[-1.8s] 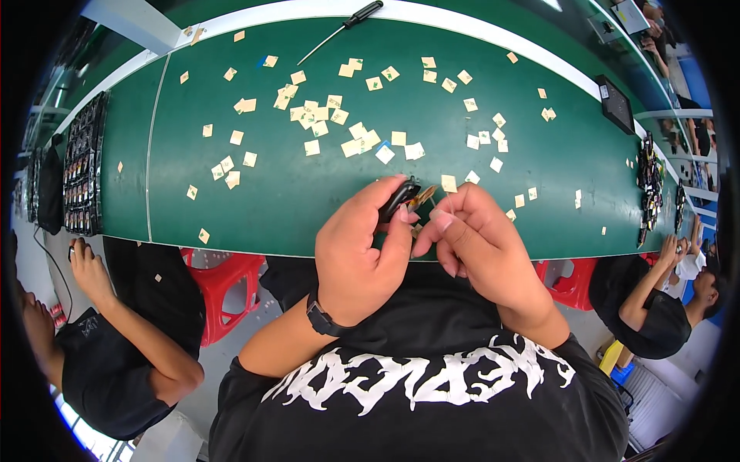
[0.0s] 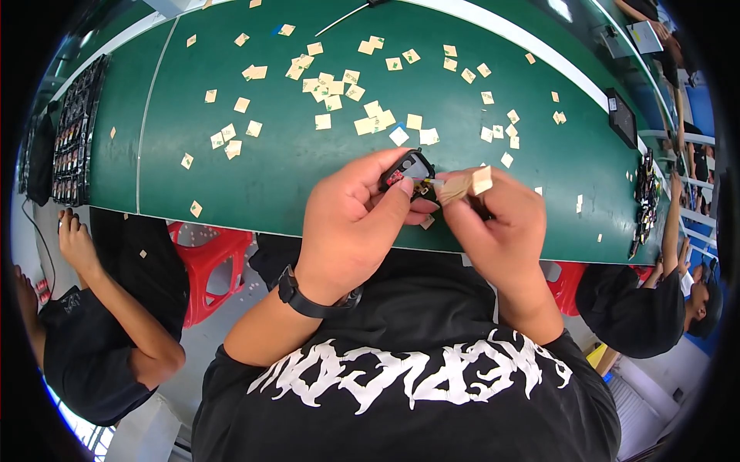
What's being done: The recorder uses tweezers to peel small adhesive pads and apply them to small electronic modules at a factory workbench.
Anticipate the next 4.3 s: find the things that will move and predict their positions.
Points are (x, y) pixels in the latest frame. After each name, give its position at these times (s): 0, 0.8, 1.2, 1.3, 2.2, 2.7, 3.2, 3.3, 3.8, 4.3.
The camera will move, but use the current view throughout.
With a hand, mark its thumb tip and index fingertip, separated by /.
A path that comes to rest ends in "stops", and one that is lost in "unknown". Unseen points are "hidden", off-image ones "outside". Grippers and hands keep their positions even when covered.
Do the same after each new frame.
metal tweezers with paper backings stuck on: (462, 187) (456, 171) (455, 154) (457, 152) hidden hidden hidden hidden hidden hidden
black electronic module with battery: (409, 174) (407, 175) (404, 177) (403, 174) (400, 170) (405, 172) (400, 168) (390, 169) (110, 163) (120, 160)
left hand: (407, 182)/(415, 151) (409, 187)/(423, 163) (407, 188)/(423, 163) (408, 186)/(422, 160) (386, 195)/(405, 145) (383, 200)/(409, 149) (389, 188)/(406, 147) (375, 183)/(392, 143) (109, 158)/(110, 149) (120, 157)/(112, 156)
right hand: (440, 201)/(446, 189) (427, 185)/(425, 172) (415, 177)/(426, 167) (414, 172)/(423, 163) (637, 210)/(646, 205) (640, 208)/(647, 209) (642, 207)/(647, 209) (640, 205)/(648, 211) (639, 212)/(641, 218) (634, 216)/(640, 215)

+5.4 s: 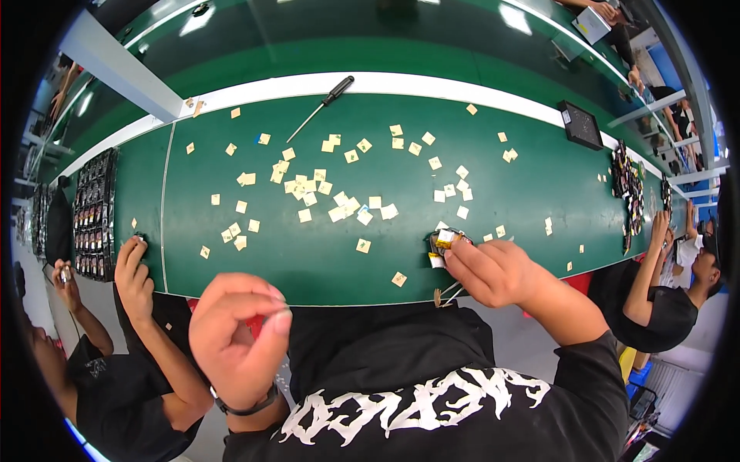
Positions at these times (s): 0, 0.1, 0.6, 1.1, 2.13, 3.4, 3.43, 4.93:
metal tweezers with paper backings stuck on: (456, 289) (455, 289) (460, 322) (392, 335) (362, 324) (365, 246) (367, 245) (392, 250)
black electronic module with battery: (449, 240) (447, 240) (447, 273) (337, 304) (344, 242) (333, 228) (334, 227) (345, 238)
left hand: (284, 318)/(273, 309) (271, 308)/(266, 302) (348, 308)/(348, 271) (323, 281)/(354, 274) (327, 246)/(321, 234) (327, 243)/(314, 225) (327, 244)/(314, 226) (337, 247)/(339, 211)
right hand: (466, 258)/(457, 251) (466, 262)/(454, 252) (451, 286)/(451, 289) (383, 303)/(367, 303) (350, 311)/(355, 308) (344, 247)/(363, 252) (344, 248)/(363, 253) (363, 267)/(362, 231)

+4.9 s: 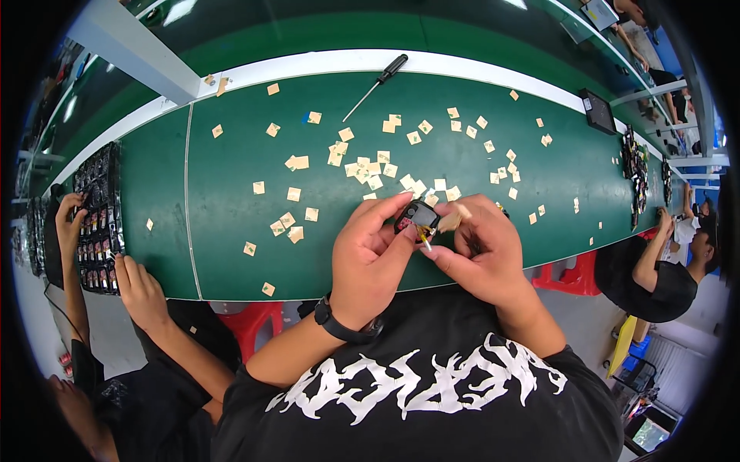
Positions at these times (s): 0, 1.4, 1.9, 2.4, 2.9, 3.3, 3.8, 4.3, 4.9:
metal tweezers with paper backings stuck on: (466, 231) (463, 209) (464, 204) (457, 240) (455, 271) (469, 253) (513, 216) (510, 231) (507, 238)
black electronic module with battery: (417, 221) (421, 221) (423, 225) (429, 233) (438, 249) (437, 241) (426, 234) (163, 221) (157, 239)
black electronic module with battery: (502, 210) (502, 210) (502, 210) (502, 210) (502, 210) (502, 210) (502, 210) (502, 210) (486, 227)
left hand: (408, 230)/(409, 194) (419, 236)/(425, 211) (415, 238)/(420, 210) (413, 234)/(424, 204) (421, 246)/(439, 223) (416, 244)/(435, 220) (406, 242)/(411, 209) (158, 222)/(152, 209) (384, 261)/(366, 192)
right hand: (436, 248)/(438, 214) (439, 230)/(437, 220) (427, 222)/(428, 212) (458, 235)/(451, 221) (467, 258)/(454, 246) (469, 257)/(460, 240) (499, 229)/(497, 222) (485, 250)/(509, 195) (478, 255)/(505, 210)

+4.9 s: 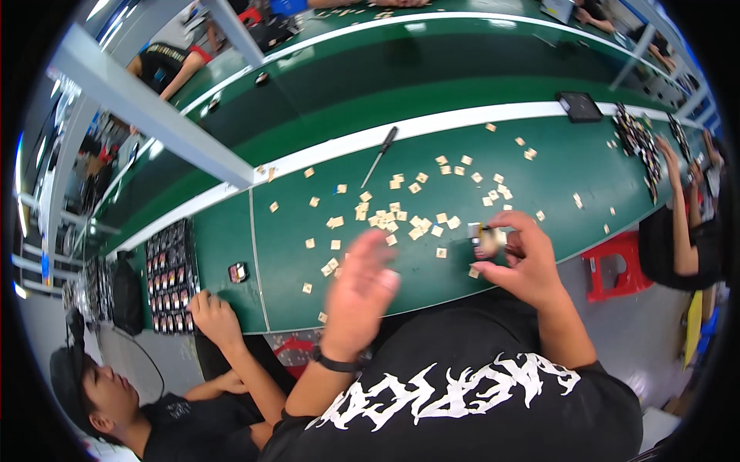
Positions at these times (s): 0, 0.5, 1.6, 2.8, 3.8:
metal tweezers with paper backings stuck on: (504, 246) (554, 282) (527, 233) (532, 220) (531, 231)
black electronic module with battery: (483, 241) (518, 267) (522, 197) (515, 200) (514, 203)
left hand: (394, 276)/(377, 233) (508, 277)/(510, 246) (504, 219)/(507, 195) (493, 223)/(499, 216) (493, 232)/(504, 212)
right hand: (484, 266)/(496, 223) (548, 290)/(542, 276) (520, 239)/(516, 245) (513, 229)/(519, 228) (511, 229)/(511, 228)

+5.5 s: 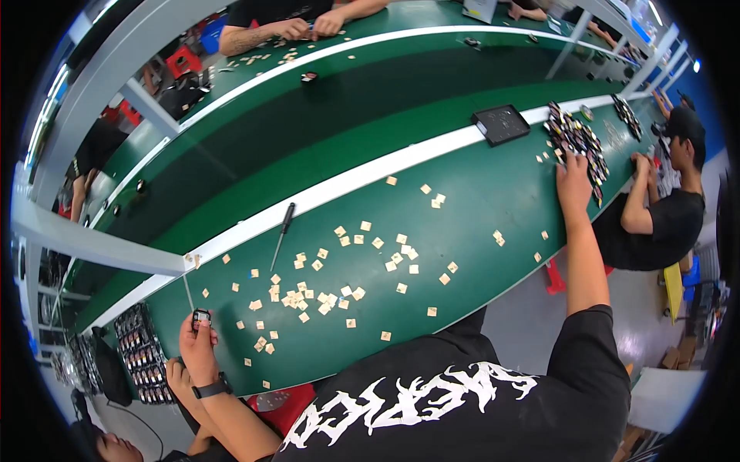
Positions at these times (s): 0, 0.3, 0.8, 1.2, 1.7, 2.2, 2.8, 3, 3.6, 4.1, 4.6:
metal tweezers with paper backings stuck on: hidden hidden hidden (534, 227) (402, 339) (396, 326) (421, 319) (418, 328) (375, 313) (368, 332) (365, 332)
black electronic module with battery: (201, 319) (194, 340) (191, 342) (184, 350) hidden hidden hidden hidden hidden hidden hidden
black electronic module with battery: hidden hidden hidden (534, 202) (385, 312) (363, 321) (350, 317) (336, 321) stops
black electronic module with battery: hidden hidden hidden (536, 207) (389, 303) (376, 312) (402, 301) (404, 307) (395, 304) (388, 302) (388, 302)
left hand: (207, 322)/(204, 312) (194, 339)/(190, 333) (193, 339)/(176, 335) (320, 321)/(316, 300) (357, 288)/(399, 284) (341, 295)/(381, 300) (343, 320)/(352, 292) (339, 326)/(334, 294) (337, 330)/(333, 302) (333, 327)/(325, 302) (335, 329)/(332, 307)
right hand: (559, 167)/(567, 156) (562, 155)/(565, 144) (564, 155)/(567, 144) (533, 216)/(535, 201) (405, 320)/(397, 309) (393, 324)/(373, 301) (403, 316)/(403, 294) (409, 322)/(408, 302) (379, 320)/(376, 313) (351, 330)/(361, 329) (349, 330)/(357, 330)

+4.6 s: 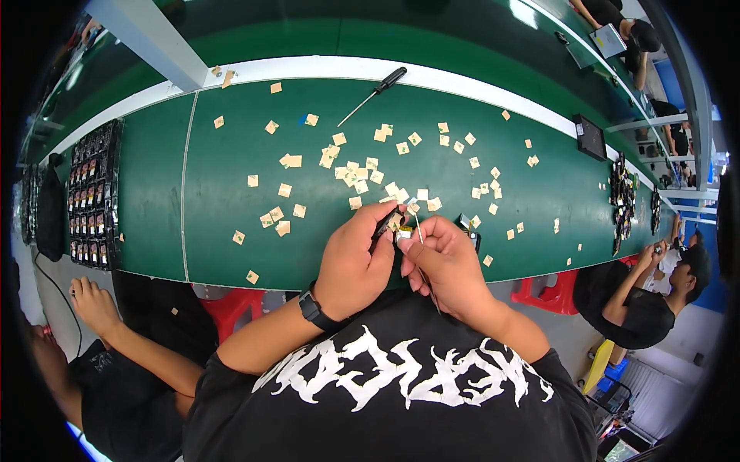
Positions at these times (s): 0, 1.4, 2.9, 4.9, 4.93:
metal tweezers with paper backings stuck on: (423, 252) (447, 231) (437, 213) (486, 247) (485, 247)
black electronic module with battery: (390, 224) (395, 228) (397, 235) (204, 188) (192, 190)
left hand: (383, 233)/(393, 206) (388, 239)/(401, 197) (382, 244)/(406, 204) (205, 196)/(185, 164) (193, 197)/(170, 167)
right hand: (404, 242)/(412, 245) (420, 239)/(421, 228) (401, 229)/(418, 221) (463, 253)/(483, 224) (462, 253)/(482, 223)

